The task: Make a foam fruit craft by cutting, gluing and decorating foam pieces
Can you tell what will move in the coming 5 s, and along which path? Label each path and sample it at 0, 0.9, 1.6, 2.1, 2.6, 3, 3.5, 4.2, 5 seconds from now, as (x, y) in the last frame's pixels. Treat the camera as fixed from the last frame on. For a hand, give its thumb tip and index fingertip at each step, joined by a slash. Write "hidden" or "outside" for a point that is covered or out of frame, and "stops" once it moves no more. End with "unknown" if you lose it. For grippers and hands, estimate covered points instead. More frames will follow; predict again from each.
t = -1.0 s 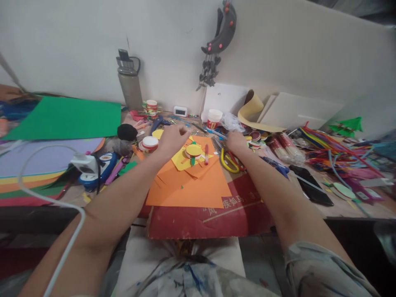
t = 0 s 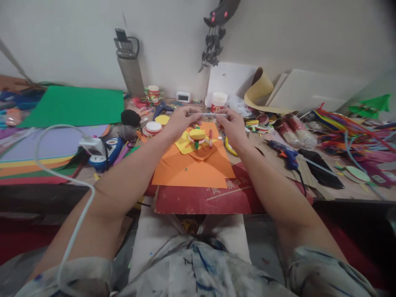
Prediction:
silver-grey marker pen: (210, 115) (235, 112) (232, 115) (232, 115) (221, 118) (222, 118) (237, 110) (224, 118) (221, 120)
left hand: (203, 113)/(201, 113) (198, 129)/(197, 126) (200, 131)/(198, 129) (199, 134)/(198, 127) (211, 120)/(208, 126) (210, 128)/(206, 133) (210, 135)/(208, 135) (193, 127)/(185, 133) (199, 133)/(193, 129)
right hand: (214, 114)/(215, 115) (238, 99)/(233, 114) (232, 104)/(229, 119) (232, 104)/(229, 118) (220, 110)/(218, 120) (223, 107)/(221, 120) (246, 96)/(239, 112) (223, 108)/(221, 118) (219, 115)/(219, 120)

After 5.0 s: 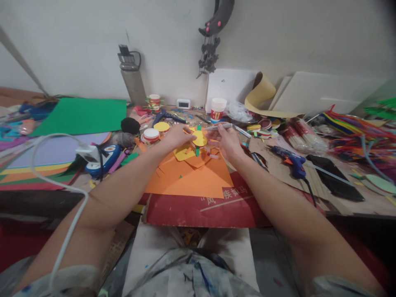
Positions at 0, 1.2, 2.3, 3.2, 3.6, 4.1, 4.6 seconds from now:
silver-grey marker pen: (218, 126) (230, 122) (228, 127) stops
round yellow foam fruit craft with green leaves: (199, 139) (199, 120) (204, 127) stops
left hand: (197, 140)/(191, 135) (197, 121)/(193, 116) (205, 129)/(201, 127) (207, 130)/(207, 129) stops
right hand: (216, 121)/(217, 126) (227, 118)/(225, 119) (214, 123)/(215, 122) stops

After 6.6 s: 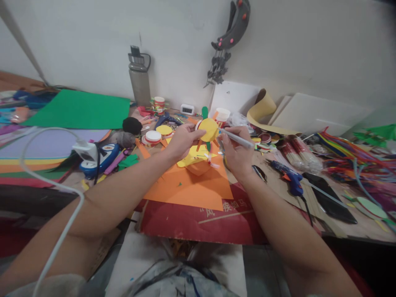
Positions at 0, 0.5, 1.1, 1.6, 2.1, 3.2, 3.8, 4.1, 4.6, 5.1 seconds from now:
silver-grey marker pen: (237, 139) (235, 139) (233, 141) (231, 142) (230, 143) (228, 145) stops
left hand: (209, 132)/(208, 129) (208, 130)/(206, 127) (208, 129)/(204, 127) (206, 129)/(203, 127) (207, 125)/(202, 127) (205, 120)/(204, 126) (208, 122)/(207, 127) (209, 123)/(208, 130) (212, 126)/(210, 132) (213, 128)/(207, 136)
right hand: (223, 134)/(223, 134) (221, 135)/(222, 135) (219, 136)/(219, 138) (217, 138)/(216, 140) (216, 139)/(216, 141) (214, 141)/(214, 143) stops

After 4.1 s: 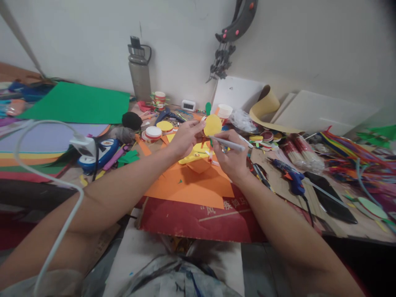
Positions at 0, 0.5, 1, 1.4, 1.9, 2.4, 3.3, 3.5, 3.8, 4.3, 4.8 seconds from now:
silver-grey marker pen: (227, 143) (227, 143) (227, 143) (229, 142) (232, 141) (236, 139) (239, 136) (240, 136) (242, 135) (247, 133) (248, 133)
round yellow foam fruit craft with green leaves: (212, 125) (214, 127) (215, 130) (216, 131) (216, 133) (216, 136) (217, 137) (216, 137) (217, 136) (216, 132) (212, 127)
left hand: (211, 120)/(210, 126) (215, 122)/(212, 128) (215, 125)/(209, 132) (214, 128)/(210, 133) (216, 129)/(210, 135) (215, 130)/(213, 136) (218, 130)/(215, 136) (218, 131)/(215, 136) (217, 131)/(215, 136) (212, 127)/(212, 131) (206, 121)/(210, 123)
right hand: (214, 140)/(212, 141) (213, 140)/(212, 142) (214, 140)/(214, 141) (215, 139)/(214, 140) (216, 138)/(216, 140) (219, 136)/(218, 137) (223, 133)/(223, 134) (225, 132)/(225, 132) (227, 132)/(227, 132) (231, 129)/(232, 129) (232, 128)/(232, 128)

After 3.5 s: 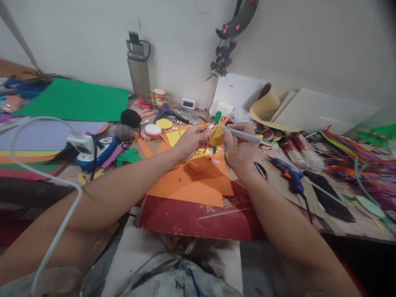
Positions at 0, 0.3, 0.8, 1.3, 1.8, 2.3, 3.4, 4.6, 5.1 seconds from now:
silver-grey marker pen: (241, 134) (243, 134) (248, 132) (249, 131) (237, 136) (235, 136) (237, 135) (232, 140) (236, 135)
round yellow foam fruit craft with green leaves: (217, 135) (217, 135) (216, 131) (213, 126) (211, 123) (212, 123) (213, 124) (214, 125) (215, 128)
left hand: (219, 129)/(216, 134) (218, 129)/(216, 134) (213, 125)/(213, 129) (206, 119)/(211, 121) (206, 114)/(208, 118) (207, 113)/(207, 119) (208, 115)/(206, 122) (211, 116)/(208, 123) (214, 120)/(211, 128)
right hand: (226, 130)/(226, 131) (228, 130)/(228, 130) (232, 127)/(233, 127) (233, 126)/(233, 126) (224, 130)/(223, 132) (221, 132)/(219, 134) (223, 130)/(223, 134) (217, 135)/(216, 137) (223, 131)/(220, 132)

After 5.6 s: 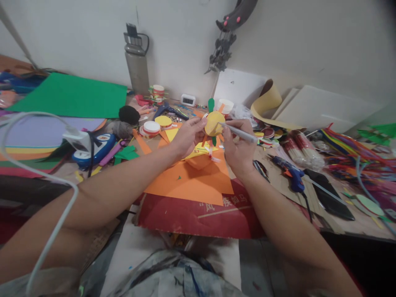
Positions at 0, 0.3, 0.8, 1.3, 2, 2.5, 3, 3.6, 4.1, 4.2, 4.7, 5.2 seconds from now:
silver-grey marker pen: (239, 132) (239, 133) (241, 131) (239, 132) (244, 132) (253, 123) (235, 125) (206, 139) (210, 142) stops
round yellow foam fruit craft with green leaves: (215, 124) (214, 124) (214, 124) (215, 128) (213, 125) (205, 120) (195, 116) (189, 115) (186, 112) (186, 112) (206, 123) (212, 127)
left hand: (211, 115)/(209, 121) (212, 116)/(208, 124) (211, 115)/(207, 122) (215, 119)/(212, 128) (208, 117)/(210, 121) (198, 114)/(198, 117) (191, 109)/(188, 113) (182, 107)/(186, 109) (179, 104)/(183, 107) (179, 104)/(183, 106) (203, 114)/(201, 116) (210, 123)/(202, 128)
right hand: (225, 127)/(223, 129) (225, 127)/(223, 128) (227, 125)/(226, 129) (225, 127)/(222, 127) (231, 125)/(228, 123) (232, 124)/(231, 120) (221, 131)/(220, 121) (199, 146)/(203, 134) (223, 131)/(221, 132) (220, 134)/(217, 135) (212, 132)/(213, 126) (215, 128)/(217, 137)

